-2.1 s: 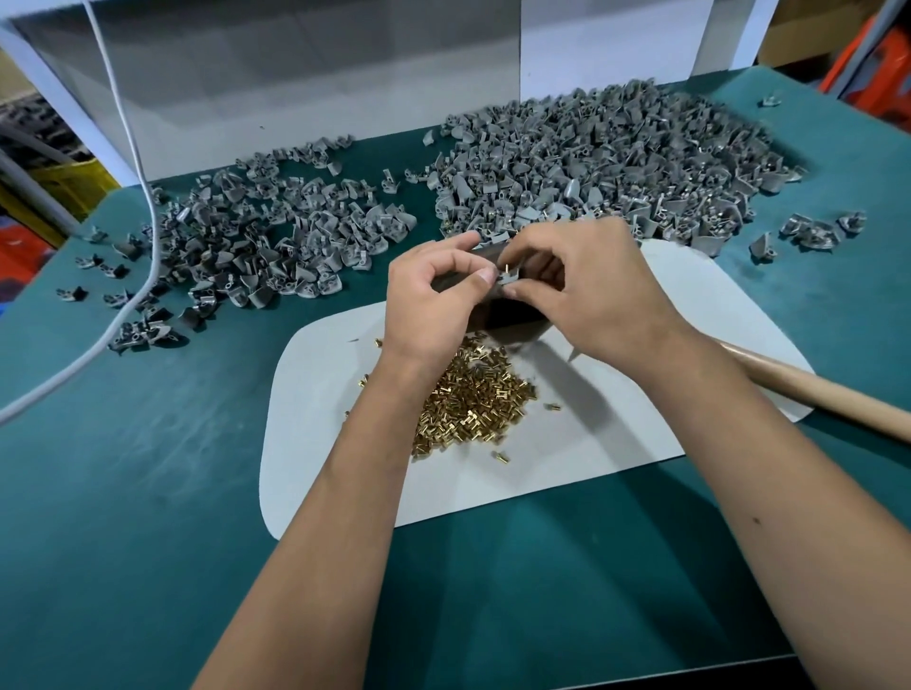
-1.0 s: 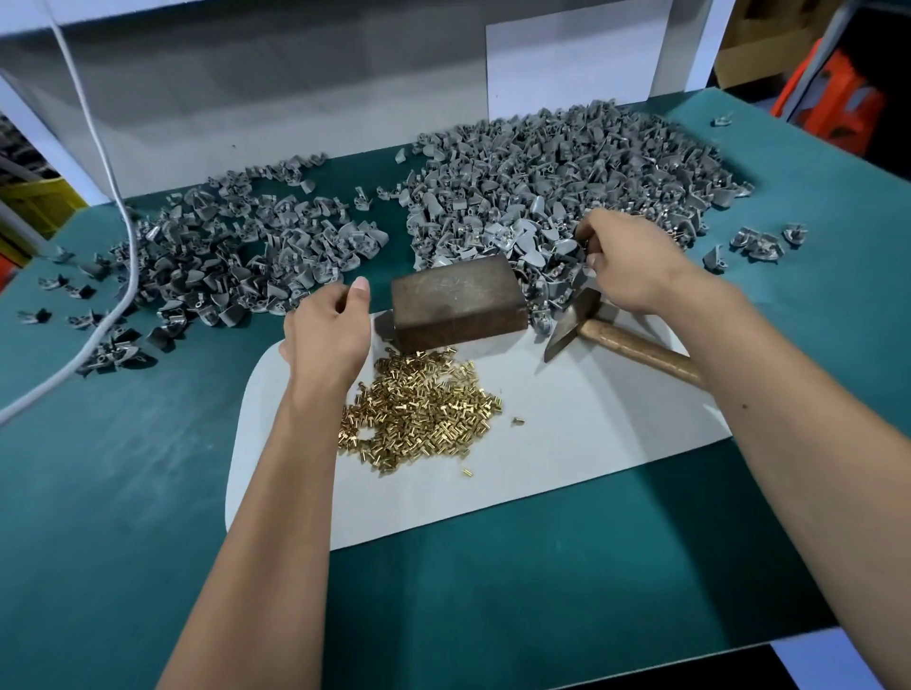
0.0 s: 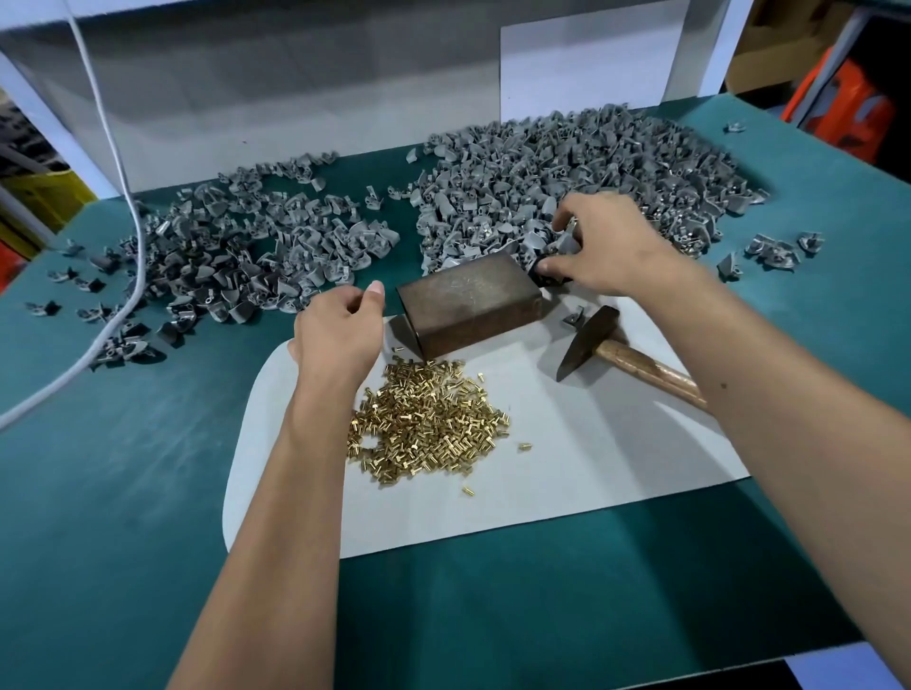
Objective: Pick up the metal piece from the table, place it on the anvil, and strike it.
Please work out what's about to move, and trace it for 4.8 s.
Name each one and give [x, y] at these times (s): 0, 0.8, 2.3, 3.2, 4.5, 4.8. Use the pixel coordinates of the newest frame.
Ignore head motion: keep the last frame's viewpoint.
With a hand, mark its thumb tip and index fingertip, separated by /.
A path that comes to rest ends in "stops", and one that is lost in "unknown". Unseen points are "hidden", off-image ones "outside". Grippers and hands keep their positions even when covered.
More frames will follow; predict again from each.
dark metal anvil block: [471, 303] [464, 314] [461, 329] stops
small gray metal piece: hidden hidden hidden [342, 232] [367, 252] [442, 271]
left hand: [369, 276]/[381, 306] [457, 356]/[432, 268] [368, 269]/[296, 230] [361, 235]/[339, 211] [366, 268]/[354, 237] [432, 284]/[434, 259]
right hand: [536, 271]/[557, 231] [495, 270]/[521, 255] [293, 214]/[305, 210] [350, 231]/[358, 218] [385, 281]/[384, 276] [465, 267]/[448, 257]

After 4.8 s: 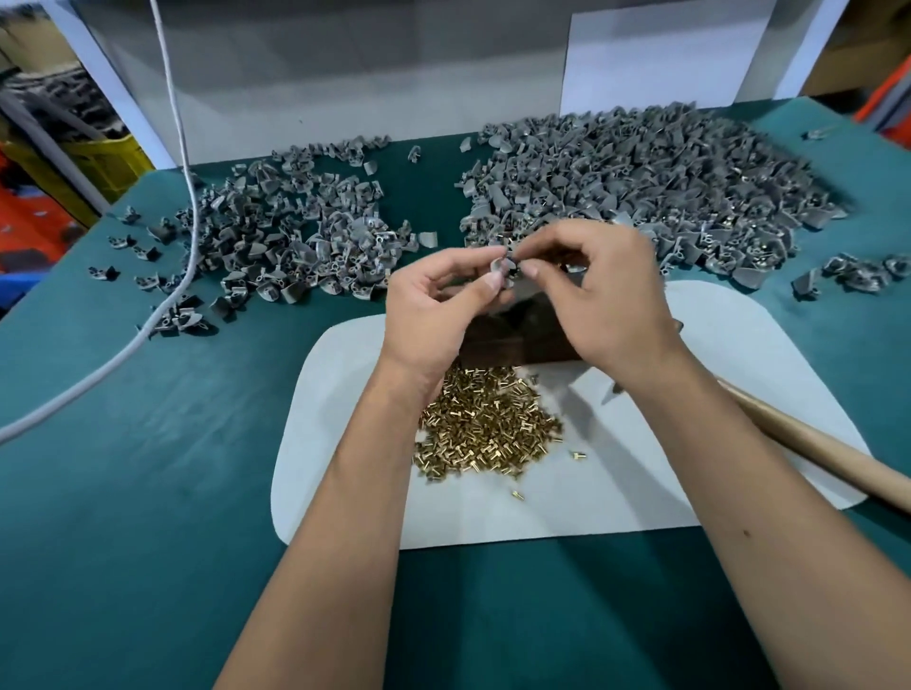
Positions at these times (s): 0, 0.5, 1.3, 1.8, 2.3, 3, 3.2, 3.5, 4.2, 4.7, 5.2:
wooden-handled hammer: [769, 420] [769, 420] [769, 420] [769, 420] [769, 420] [769, 420] [769, 420] [769, 420] [669, 275] [603, 203] [801, 333]
small gray metal piece: [505, 269] [504, 273] [517, 278] [510, 277] [505, 267] [503, 275] [505, 277] [520, 278] [525, 305] stops
left hand: [493, 281]/[498, 256] [500, 288]/[500, 266] [508, 291]/[508, 272] [498, 282]/[507, 268] [504, 291]/[505, 265] [505, 308]/[494, 273] [508, 308]/[498, 273] [516, 305]/[519, 262] [512, 311]/[507, 296] [511, 314]/[512, 307] [511, 316]/[511, 308]
right hand: [531, 266]/[514, 254] [520, 269]/[530, 245] [527, 278]/[531, 261] [522, 276]/[521, 266] [525, 268]/[523, 266] [521, 275]/[514, 276] [520, 277]/[512, 279] [533, 279]/[525, 278] [660, 280]/[678, 317] [593, 201]/[587, 229] [564, 250]/[577, 273]

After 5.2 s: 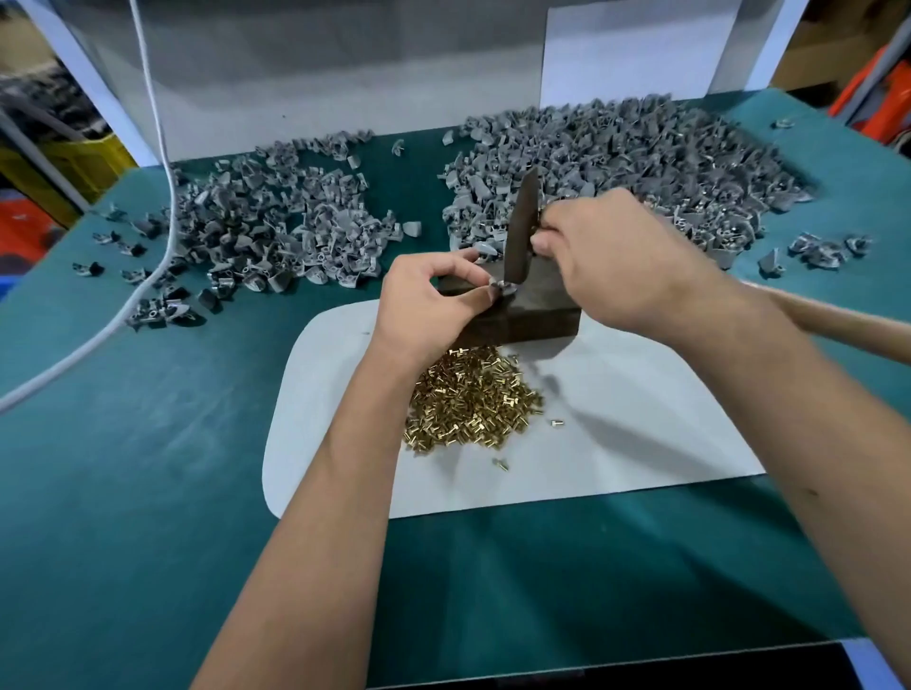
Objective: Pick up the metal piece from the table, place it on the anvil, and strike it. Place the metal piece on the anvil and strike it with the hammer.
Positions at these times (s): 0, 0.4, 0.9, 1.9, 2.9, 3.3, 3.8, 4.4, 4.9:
wooden-handled hammer: [754, 294] [553, 182] [754, 297] [693, 356] stops
left hand: [492, 296]/[492, 289] [495, 296]/[495, 285] [493, 297]/[493, 288] [493, 289]/[502, 280] [346, 302]/[367, 283] [343, 294]/[347, 270] [349, 270]/[344, 271] [436, 254]/[429, 238] [442, 249]/[450, 236]
right hand: [539, 229]/[552, 251] [555, 181]/[560, 202] [540, 230]/[553, 250] [565, 285]/[571, 274] [349, 390]/[373, 356] [361, 401]/[361, 395] [394, 361]/[406, 367] [455, 334]/[459, 325] [494, 273]/[484, 264]

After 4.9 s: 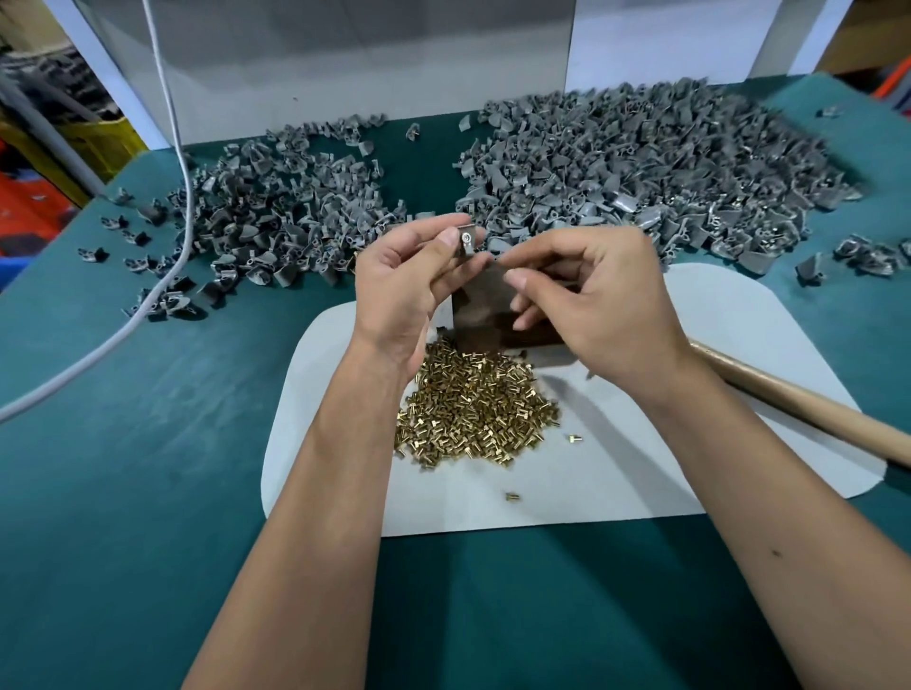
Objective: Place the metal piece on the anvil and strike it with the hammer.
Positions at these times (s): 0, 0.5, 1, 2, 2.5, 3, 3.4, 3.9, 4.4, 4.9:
wooden-handled hammer: [762, 386] [762, 386] [762, 386] [762, 386] [762, 386] [762, 386] [762, 386] [759, 384] [621, 215] [789, 284]
small gray metal piece: [470, 239] [517, 249] [527, 253] [520, 246] [522, 245] [521, 247] [524, 256] [524, 285] stops
left hand: [457, 247]/[466, 233] [505, 260]/[503, 245] [518, 271]/[516, 253] [509, 264]/[511, 233] [522, 271]/[516, 231] [510, 259]/[514, 234] [519, 277]/[516, 243] [511, 293]/[514, 283] [513, 298]/[515, 289] [512, 302]/[515, 291]
right hand: [512, 275]/[502, 266] [539, 248]/[529, 239] [544, 245]/[537, 241] [543, 243]/[536, 233] [546, 240]/[544, 239] [538, 246]/[538, 249] [539, 258]/[535, 256] [646, 355]/[681, 343] [606, 230]/[629, 267] [551, 203]/[575, 227]

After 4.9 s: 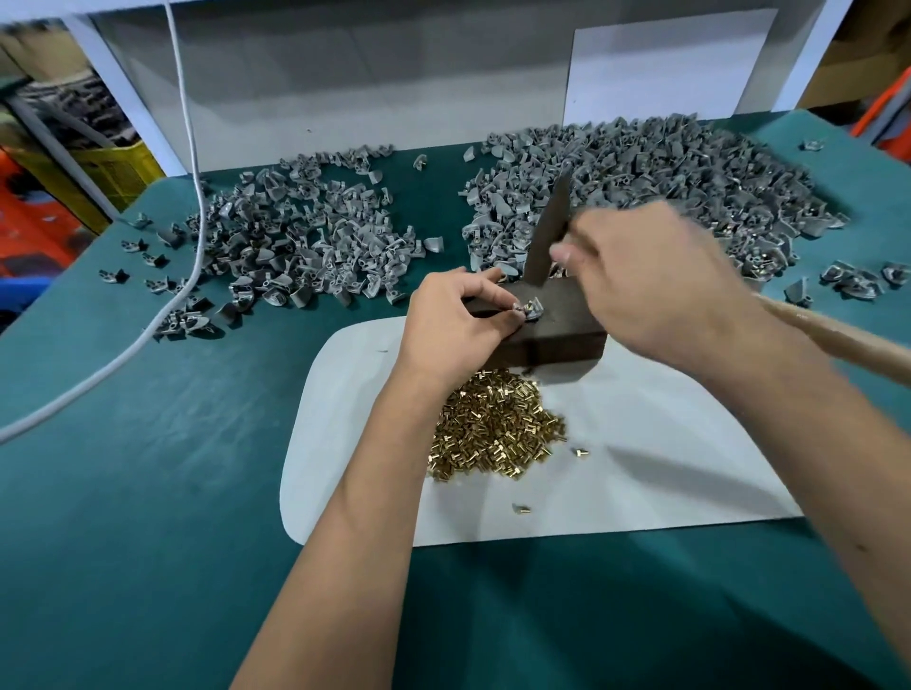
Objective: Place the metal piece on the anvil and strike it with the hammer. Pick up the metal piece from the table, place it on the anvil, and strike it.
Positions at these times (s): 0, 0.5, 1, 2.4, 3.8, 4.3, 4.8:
wooden-handled hammer: [769, 309] [566, 263] [593, 195] [753, 394] stops
small gray metal piece: hidden hidden hidden hidden hidden [495, 270] [524, 269]
left hand: [519, 322]/[522, 312] [518, 322]/[525, 307] [519, 319]/[526, 307] [370, 281]/[382, 283] [379, 277]/[391, 266] [485, 265]/[487, 256] [511, 275]/[516, 266]
right hand: [556, 233]/[578, 254] [558, 269]/[582, 283] [563, 225]/[577, 240] [556, 263]/[560, 225] [460, 366]/[469, 358] [515, 299]/[505, 280] [537, 274]/[529, 262]

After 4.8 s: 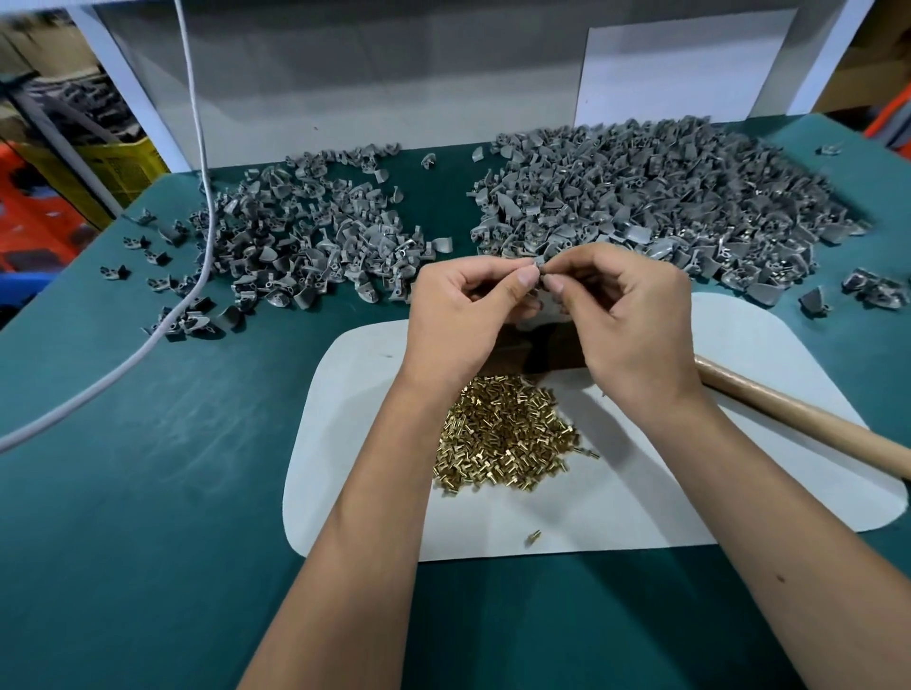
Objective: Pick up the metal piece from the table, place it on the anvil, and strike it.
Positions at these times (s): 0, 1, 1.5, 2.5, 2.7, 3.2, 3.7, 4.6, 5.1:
wooden-handled hammer: [783, 410] [783, 410] [783, 410] [783, 410] [783, 410] [783, 410] [783, 410] [681, 244] [614, 274]
small gray metal piece: [539, 273] [537, 275] [543, 291] [550, 272] [550, 275] [553, 280] [553, 282] [551, 319] [552, 320]
left hand: [526, 278]/[530, 269] [528, 297]/[530, 269] [534, 315]/[533, 291] [539, 294]/[532, 262] [550, 302]/[548, 269] [554, 302]/[550, 280] [555, 311]/[558, 282] [535, 326]/[538, 308] [536, 325]/[542, 316]
right hand: [553, 278]/[545, 265] [551, 278]/[560, 258] [559, 298]/[577, 281] [571, 271]/[565, 273] [567, 273]/[564, 275] [573, 277]/[570, 279] [571, 278]/[563, 280] [659, 243]/[673, 284] [599, 272]/[611, 303]

